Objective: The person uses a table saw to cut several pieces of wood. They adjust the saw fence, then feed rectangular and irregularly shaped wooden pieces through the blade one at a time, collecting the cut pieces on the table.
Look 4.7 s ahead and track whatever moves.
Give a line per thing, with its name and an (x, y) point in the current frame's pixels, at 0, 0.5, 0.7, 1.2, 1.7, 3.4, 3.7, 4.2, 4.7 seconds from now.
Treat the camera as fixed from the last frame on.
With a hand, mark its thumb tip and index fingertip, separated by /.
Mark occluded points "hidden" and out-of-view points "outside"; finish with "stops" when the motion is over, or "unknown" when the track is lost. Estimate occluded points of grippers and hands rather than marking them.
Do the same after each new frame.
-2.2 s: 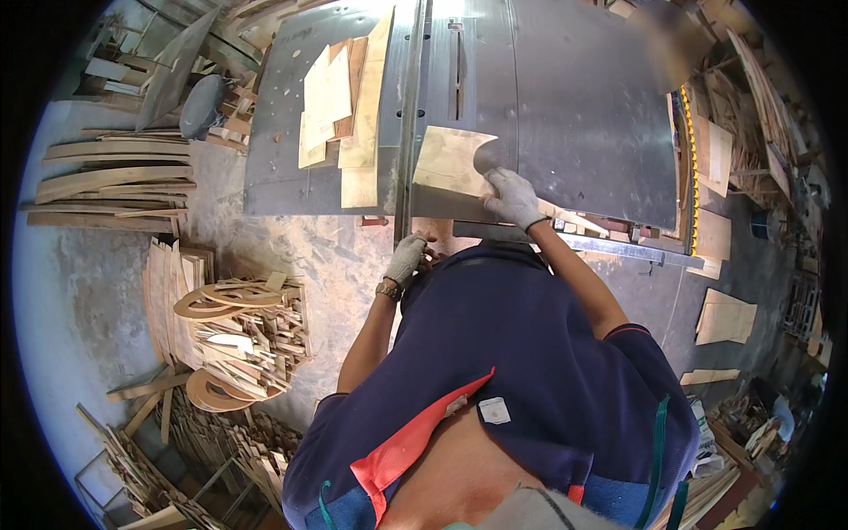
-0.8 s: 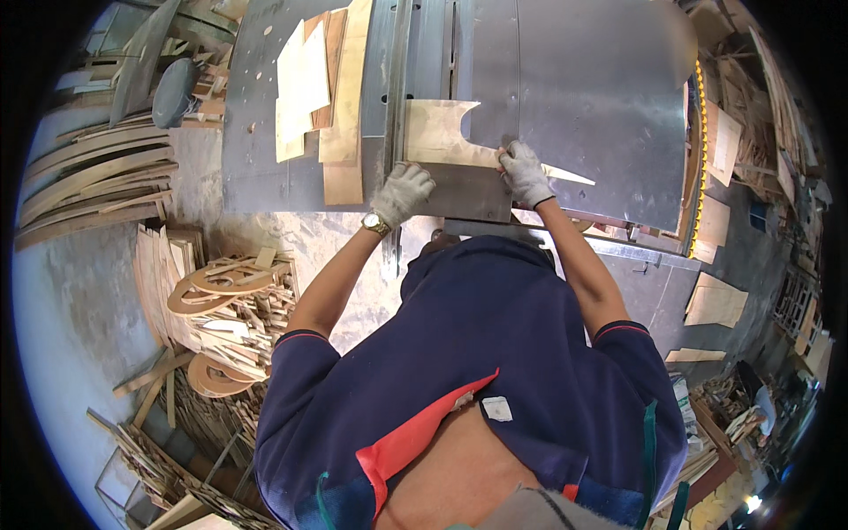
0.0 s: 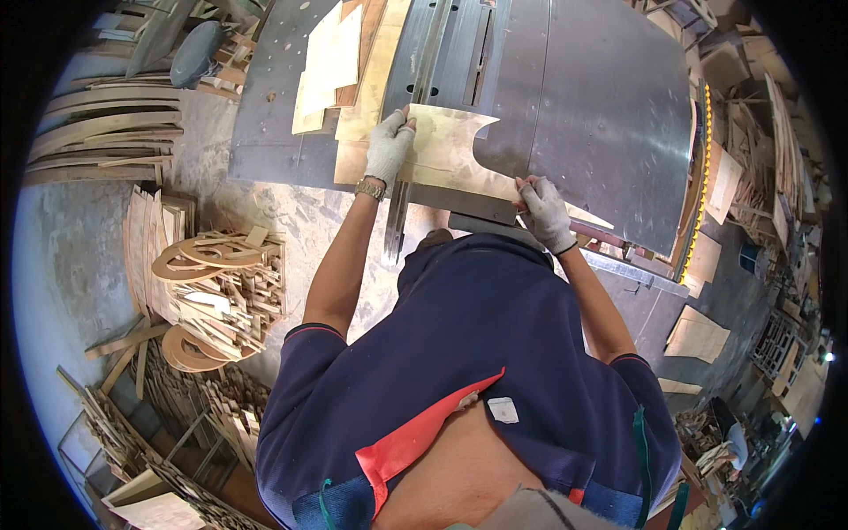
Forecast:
plywood piece with curved notch and long tapered tail: (466, 159) (474, 166) (472, 172) (476, 174) (475, 170) (538, 107) (530, 48) (515, 38) (514, 16)
left hand: (410, 127)/(412, 116) (406, 118)/(419, 107) (411, 113)/(423, 110) (410, 115)/(428, 119) (419, 122)/(434, 106) (477, 171)/(478, 164) (419, 166)/(392, 148) stops
right hand: (518, 202)/(519, 182) (526, 215)/(527, 193) (526, 220)/(527, 200) (529, 224)/(528, 202) (528, 222)/(528, 201) (527, 152)/(537, 160) (514, 83)/(523, 87) (502, 68)/(514, 72) (501, 43)/(514, 46)

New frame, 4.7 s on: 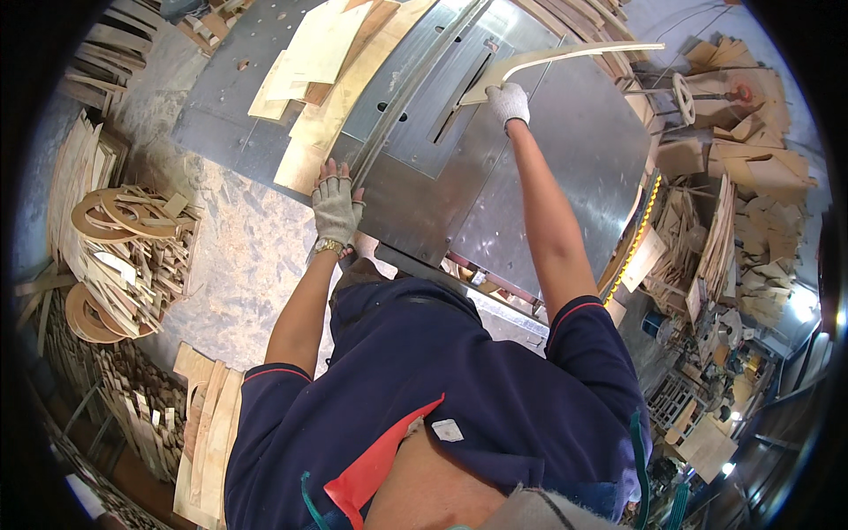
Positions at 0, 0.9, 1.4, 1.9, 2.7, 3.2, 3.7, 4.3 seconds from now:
plywood piece with curved notch and long tapered tail: (510, 68) (527, 134) (503, 127) (506, 114) (517, 94) (522, 144) (464, 227) (417, 218)
left hand: (359, 190)/(342, 164) (359, 187)/(342, 162) (354, 191)/(338, 165) (353, 192)/(336, 167) (350, 195)/(334, 168) (354, 193)/(336, 166) (442, 208)/(439, 188) (378, 170)/(364, 169)
right hand: (486, 89)/(495, 94) (513, 168)/(510, 168) (488, 154)/(489, 158) (492, 143)/(491, 145) (503, 120)/(502, 121) (516, 172)/(513, 179) (509, 242)/(467, 250) (445, 259)/(450, 238)

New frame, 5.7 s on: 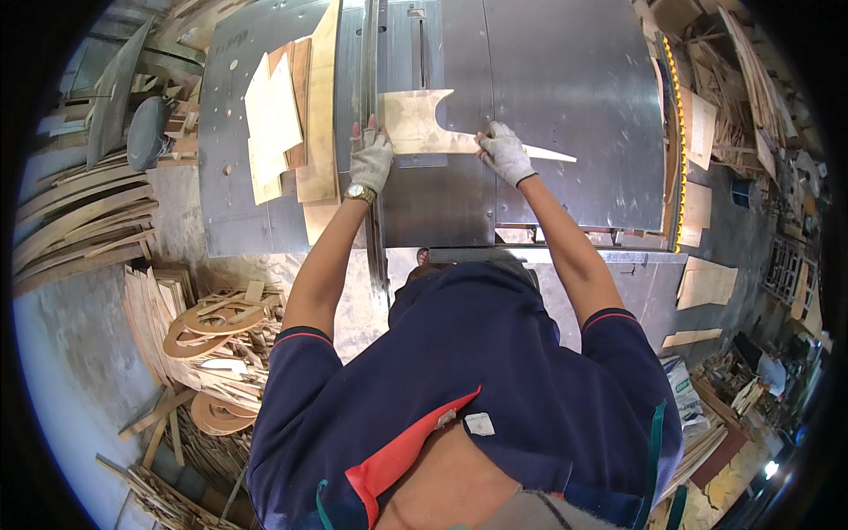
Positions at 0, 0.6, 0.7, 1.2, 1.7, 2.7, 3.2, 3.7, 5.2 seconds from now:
plywood piece with curved notch and long tapered tail: (440, 135) (434, 105) (435, 99) (432, 77) (448, 69) (546, 97) (525, 72) (260, 322) hidden
small square plywood piece: hidden hidden hidden hidden (398, 25) (323, 10) (310, 52) stops
left hand: (387, 150)/(381, 132) (382, 118)/(381, 101) (381, 113)/(381, 97) (380, 91)/(379, 77) (377, 49)/(377, 41) (295, 12)/(300, 18) (377, 244)/(382, 234) (369, 329)/(369, 323) (361, 199)/(342, 178)
right hand: (479, 146)/(481, 140) (477, 116)/(479, 110) (477, 112)/(478, 104) (475, 90)/(475, 82) (471, 78)/(471, 66) (576, 160)/(584, 161) (518, 171)/(491, 183) (330, 323)/(330, 316) (489, 262)/(493, 263)

